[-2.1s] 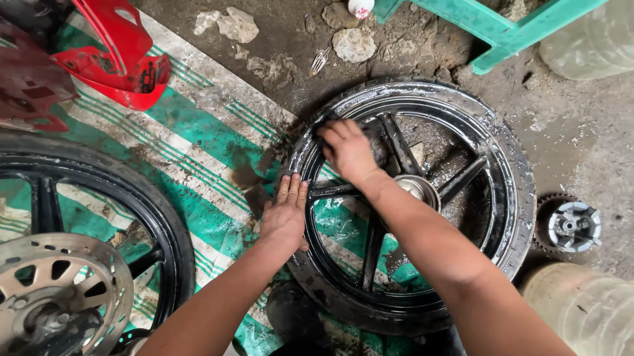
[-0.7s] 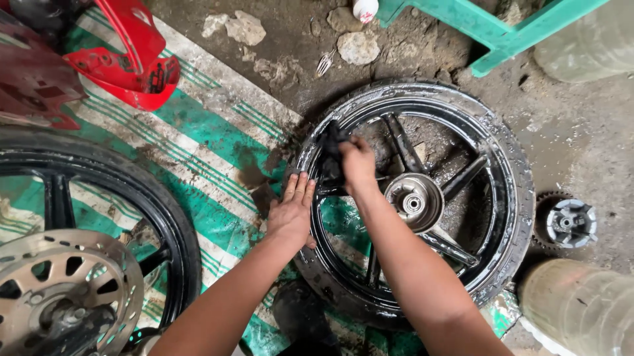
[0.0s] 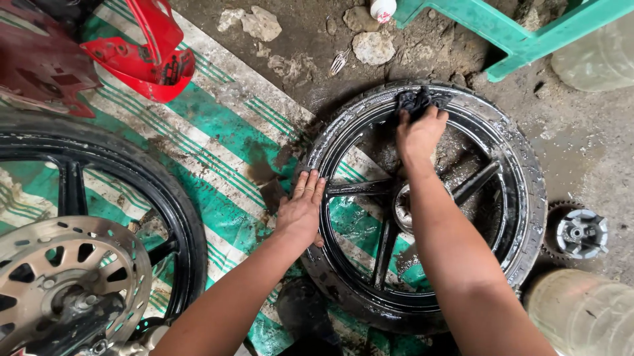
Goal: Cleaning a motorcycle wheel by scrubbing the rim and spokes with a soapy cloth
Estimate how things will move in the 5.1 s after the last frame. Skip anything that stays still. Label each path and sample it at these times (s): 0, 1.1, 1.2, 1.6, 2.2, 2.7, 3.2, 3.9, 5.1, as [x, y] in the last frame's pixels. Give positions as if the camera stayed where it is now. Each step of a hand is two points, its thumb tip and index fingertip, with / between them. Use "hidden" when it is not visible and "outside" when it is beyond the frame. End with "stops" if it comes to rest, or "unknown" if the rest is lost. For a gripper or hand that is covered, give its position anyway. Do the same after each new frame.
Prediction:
black cleaning cloth: [418, 102] [347, 138] [360, 125] [377, 147] [339, 165] [328, 197] [326, 226] [330, 242] hidden
left hand: [320, 250]/[323, 180] [320, 247]/[316, 175] [320, 247]/[316, 175] [320, 246]/[316, 175] [319, 247]/[315, 176] [320, 248]/[315, 174] [313, 239]/[317, 176] [314, 247]/[320, 177] [318, 250]/[319, 176]
right hand: [402, 118]/[422, 111] [349, 148]/[354, 145] [355, 140]/[361, 137] [383, 142]/[384, 140] [336, 167]/[343, 155] [328, 229]/[323, 210] [331, 243]/[325, 220] [326, 265]/[329, 234] [362, 196]/[370, 195]

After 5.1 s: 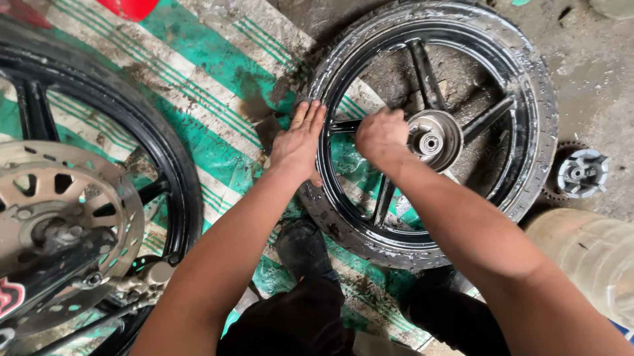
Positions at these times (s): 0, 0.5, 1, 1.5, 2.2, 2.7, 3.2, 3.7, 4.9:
black cleaning cloth: hidden [335, 124] [339, 119] [358, 129] [468, 88] [441, 76] [438, 96] [437, 93] [428, 45]
right hand: [366, 133]/[374, 133] [336, 146]/[332, 133] [340, 136]/[337, 124] [374, 138]/[371, 133] [467, 103]/[458, 90] [437, 97]/[444, 94] [434, 101]/[445, 97] [433, 96]/[448, 90] [418, 54]/[446, 55]

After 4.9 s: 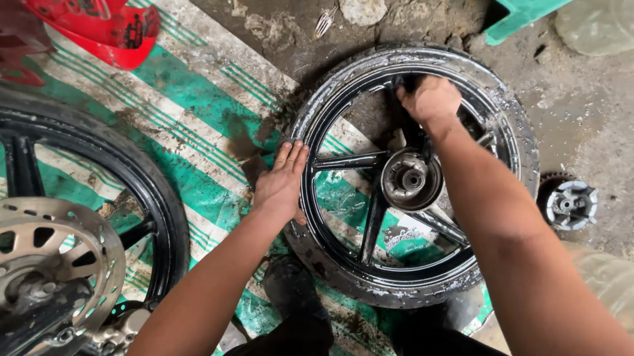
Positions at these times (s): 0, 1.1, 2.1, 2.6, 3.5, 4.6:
black cleaning cloth: [409, 85] [515, 136] [491, 149] [489, 147] [488, 130] [495, 99]
right hand: [399, 94]/[428, 93] [514, 130]/[522, 121] [482, 178]/[489, 177] [479, 169]/[487, 172] [485, 156]/[487, 160] [497, 111]/[488, 96]

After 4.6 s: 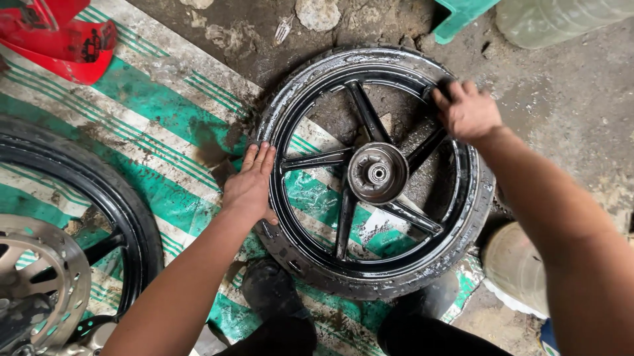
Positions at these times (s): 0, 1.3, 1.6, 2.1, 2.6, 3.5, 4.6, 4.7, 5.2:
black cleaning cloth: [444, 89] [465, 140] [448, 97] [462, 129] [364, 61] [361, 64] [464, 120] [458, 115] [446, 134]
right hand: [446, 99]/[438, 87] [465, 157]/[466, 147] [461, 111]/[454, 99] [459, 135]/[471, 130] [378, 80]/[372, 67] [366, 71]/[363, 74] [462, 135]/[456, 129] [462, 124]/[460, 121] [444, 151]/[448, 143]

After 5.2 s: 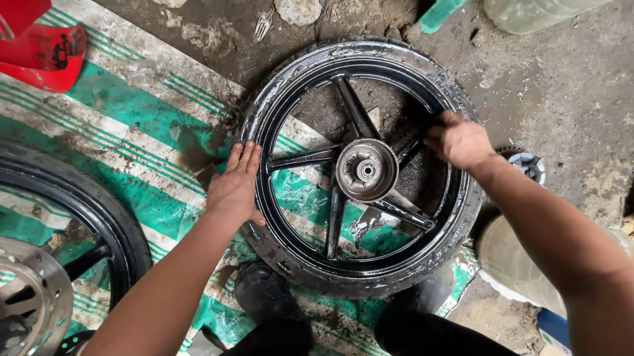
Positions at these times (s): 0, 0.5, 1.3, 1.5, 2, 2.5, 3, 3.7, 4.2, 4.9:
black cleaning cloth: [436, 127] [435, 112] [449, 105] [447, 115] [444, 119] [465, 130] [449, 146] [427, 232] [450, 198] [392, 202]
left hand: [263, 223]/[257, 147] [264, 225]/[258, 147] [262, 224]/[257, 146] [263, 224]/[258, 147] [263, 224]/[257, 146] [262, 223]/[259, 144] [264, 223]/[259, 145] [260, 209]/[263, 133] stops
right hand: [434, 144]/[438, 135] [422, 142]/[446, 114] [445, 128]/[449, 118] [437, 140]/[444, 127] [448, 147]/[439, 123] [461, 135]/[460, 126] [453, 168]/[455, 163] [432, 251]/[435, 234] [452, 220]/[454, 204] [382, 207]/[396, 199]

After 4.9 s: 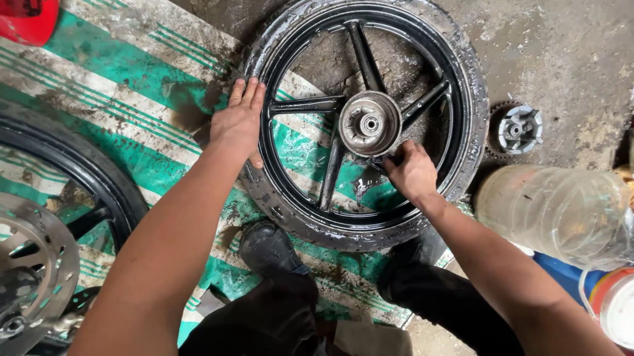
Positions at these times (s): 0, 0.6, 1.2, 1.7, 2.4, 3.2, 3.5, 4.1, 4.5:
black cleaning cloth: [394, 158] [387, 158] [415, 174] [371, 181] [373, 186] [584, 219] [512, 181] [531, 222] outside
left hand: [258, 167]/[260, 86] [256, 166]/[259, 85] [258, 166]/[260, 84] [258, 165]/[261, 84] [258, 164]/[260, 86] [527, 240]/[538, 201] [573, 241]/[564, 208] [592, 248]/[601, 232] [628, 235]/[619, 224]
right hand: [384, 163]/[398, 156] [369, 162]/[393, 159] [405, 181]/[417, 177] [369, 171]/[376, 171] [372, 172]/[367, 166] [579, 204]/[581, 191] [518, 187]/[521, 184] [526, 227]/[524, 226] outside

